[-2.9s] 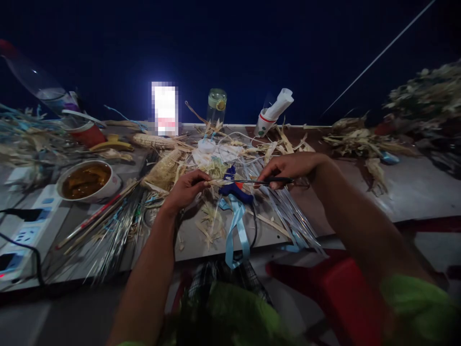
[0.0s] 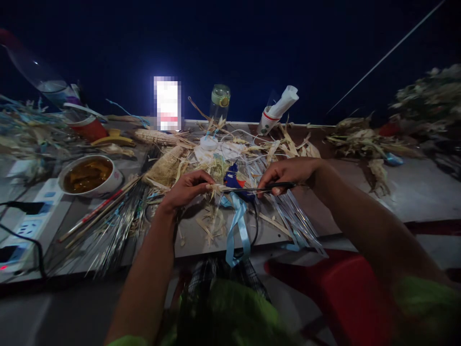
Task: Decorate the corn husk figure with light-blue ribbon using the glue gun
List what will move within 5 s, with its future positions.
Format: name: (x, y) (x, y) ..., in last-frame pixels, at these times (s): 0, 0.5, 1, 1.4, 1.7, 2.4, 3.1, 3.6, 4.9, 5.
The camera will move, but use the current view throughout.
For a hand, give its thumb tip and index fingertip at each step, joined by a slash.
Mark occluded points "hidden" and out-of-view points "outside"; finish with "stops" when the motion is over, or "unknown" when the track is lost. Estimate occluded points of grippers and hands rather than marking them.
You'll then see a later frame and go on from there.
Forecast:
black-handled scissors: (259, 188) (260, 190) (271, 189) (265, 190) (258, 192) (255, 194) (250, 170) (227, 168) (255, 196) (255, 196)
small corn husk figure: (218, 187) (218, 187) (218, 187) (218, 188) (219, 189) (220, 191) (202, 165) (199, 164) (218, 195) (218, 194)
left hand: (213, 186)/(212, 185) (211, 186)/(212, 185) (211, 186)/(211, 185) (212, 187)/(211, 186) (213, 188)/(213, 188) (214, 189)/(214, 189) (200, 169)/(198, 167) (198, 167)/(196, 165) (212, 191)/(212, 192) (212, 190)/(212, 191)
right hand: (274, 195)/(259, 199) (273, 199)/(258, 200) (282, 197)/(265, 197) (278, 200)/(261, 199) (270, 199)/(256, 203) (269, 203)/(255, 206) (249, 180)/(242, 177) (234, 182)/(227, 182) (269, 200)/(258, 207) (270, 201)/(258, 207)

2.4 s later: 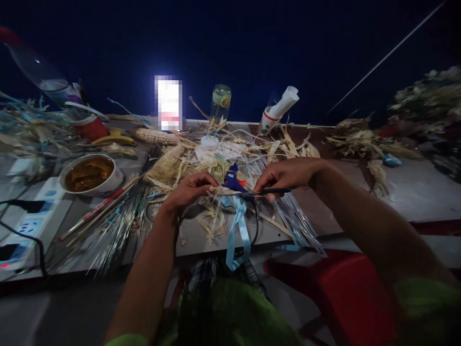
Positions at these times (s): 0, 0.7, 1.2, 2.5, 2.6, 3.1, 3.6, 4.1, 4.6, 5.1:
black-handled scissors: (256, 193) (252, 170) (232, 168) (257, 195) (257, 195) (262, 196) (223, 168) (195, 186) (194, 190) (194, 190)
small corn husk figure: (221, 190) (204, 164) (200, 163) (219, 194) (219, 193) (214, 182) (191, 160) (184, 159) (190, 161) (191, 162)
left hand: (216, 188)/(215, 188) (202, 169)/(199, 167) (199, 166)/(197, 165) (213, 191)/(213, 191) (213, 189)/(213, 190) (211, 183)/(210, 182) (192, 162)/(189, 160) (187, 161)/(182, 159) (190, 162)/(182, 159) (192, 162)/(186, 162)
right hand: (270, 202)/(256, 205) (250, 179)/(243, 176) (235, 181)/(228, 181) (271, 199)/(259, 207) (271, 200)/(259, 206) (276, 205)/(265, 206) (216, 178)/(221, 170) (193, 187)/(201, 184) (199, 159)/(195, 153) (237, 194)/(240, 180)

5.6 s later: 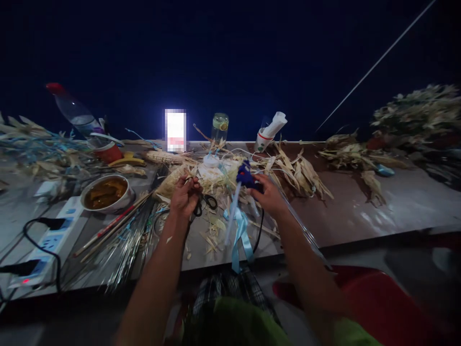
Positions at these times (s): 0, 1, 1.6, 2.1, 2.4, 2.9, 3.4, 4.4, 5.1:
blue hot glue gun: (246, 178) (231, 185) (231, 185) (230, 186) (231, 186) (230, 187) (232, 186) (234, 179) (235, 184)
right hand: (247, 189)/(248, 177) (217, 201)/(218, 190) (215, 199)/(217, 190) (214, 202)/(220, 195) (214, 201)/(220, 195) (214, 202)/(220, 196) (216, 201)/(219, 195) (224, 189)/(231, 184) (217, 176)/(213, 176)

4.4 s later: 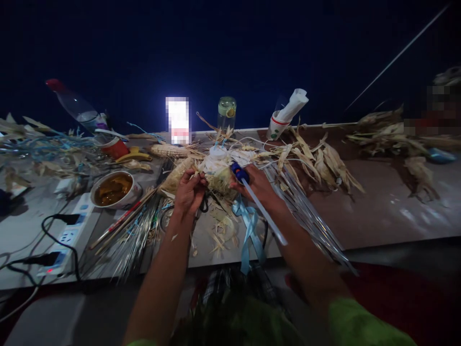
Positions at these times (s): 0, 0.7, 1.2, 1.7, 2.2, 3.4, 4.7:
blue hot glue gun: (240, 175) (240, 183) (241, 190) stops
small corn husk figure: (199, 174) (203, 176) (206, 174) (207, 172) (205, 172) (205, 174) (211, 174)
left hand: (201, 175)/(195, 172) (205, 178)/(200, 176) (207, 177)/(200, 175) (207, 178)/(203, 176) (205, 178)/(202, 173) (207, 177)/(198, 174) (208, 177)/(207, 175)
right hand: (231, 184)/(239, 177) (221, 171)/(217, 170) (208, 175)/(207, 177) (209, 175)/(209, 179) (213, 184)/(199, 178) (207, 183)/(202, 176) (213, 171)/(214, 175)

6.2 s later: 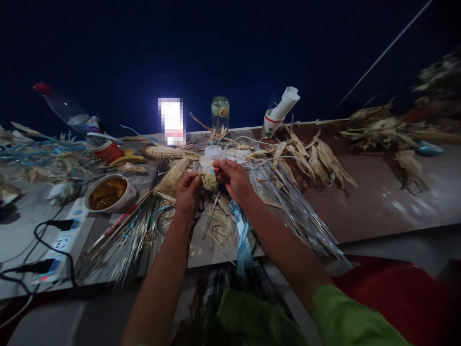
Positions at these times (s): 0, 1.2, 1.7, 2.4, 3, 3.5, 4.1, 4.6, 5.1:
left hand: (201, 178)/(198, 174) (208, 179)/(210, 177) (210, 184)/(211, 186) (208, 184)/(209, 186) (205, 182)/(205, 183) (199, 177)/(199, 180) (199, 177)/(201, 180) (200, 179)/(201, 182) (208, 183)/(209, 183)
right hand: (219, 160)/(214, 166) (215, 168)/(215, 172) (212, 169)/(214, 175) (214, 169)/(220, 176) (233, 150)/(233, 167) (222, 160)/(226, 169) (214, 167)/(214, 171) (213, 173)/(209, 166) (209, 173)/(212, 176)

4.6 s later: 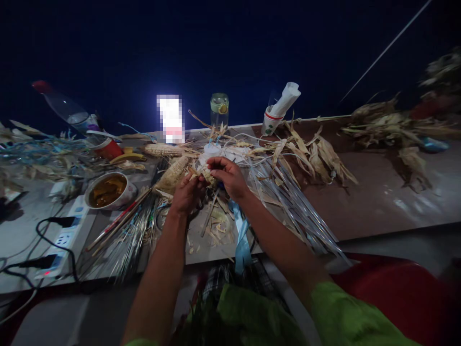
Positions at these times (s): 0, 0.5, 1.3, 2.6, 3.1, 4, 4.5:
small corn husk figure: (203, 173) (205, 175) (198, 175) (174, 165) (172, 165) stops
left hand: (198, 177)/(199, 180) (206, 181)/(207, 180) (200, 179)/(199, 181) (177, 169)/(175, 168) (173, 168)/(171, 168) (170, 167)/(171, 172) (171, 167)/(173, 173)
right hand: (211, 170)/(207, 163) (207, 171)/(210, 174) (224, 156)/(224, 164) (206, 156)/(206, 159) (195, 157)/(198, 159) (192, 156)/(191, 152) unknown

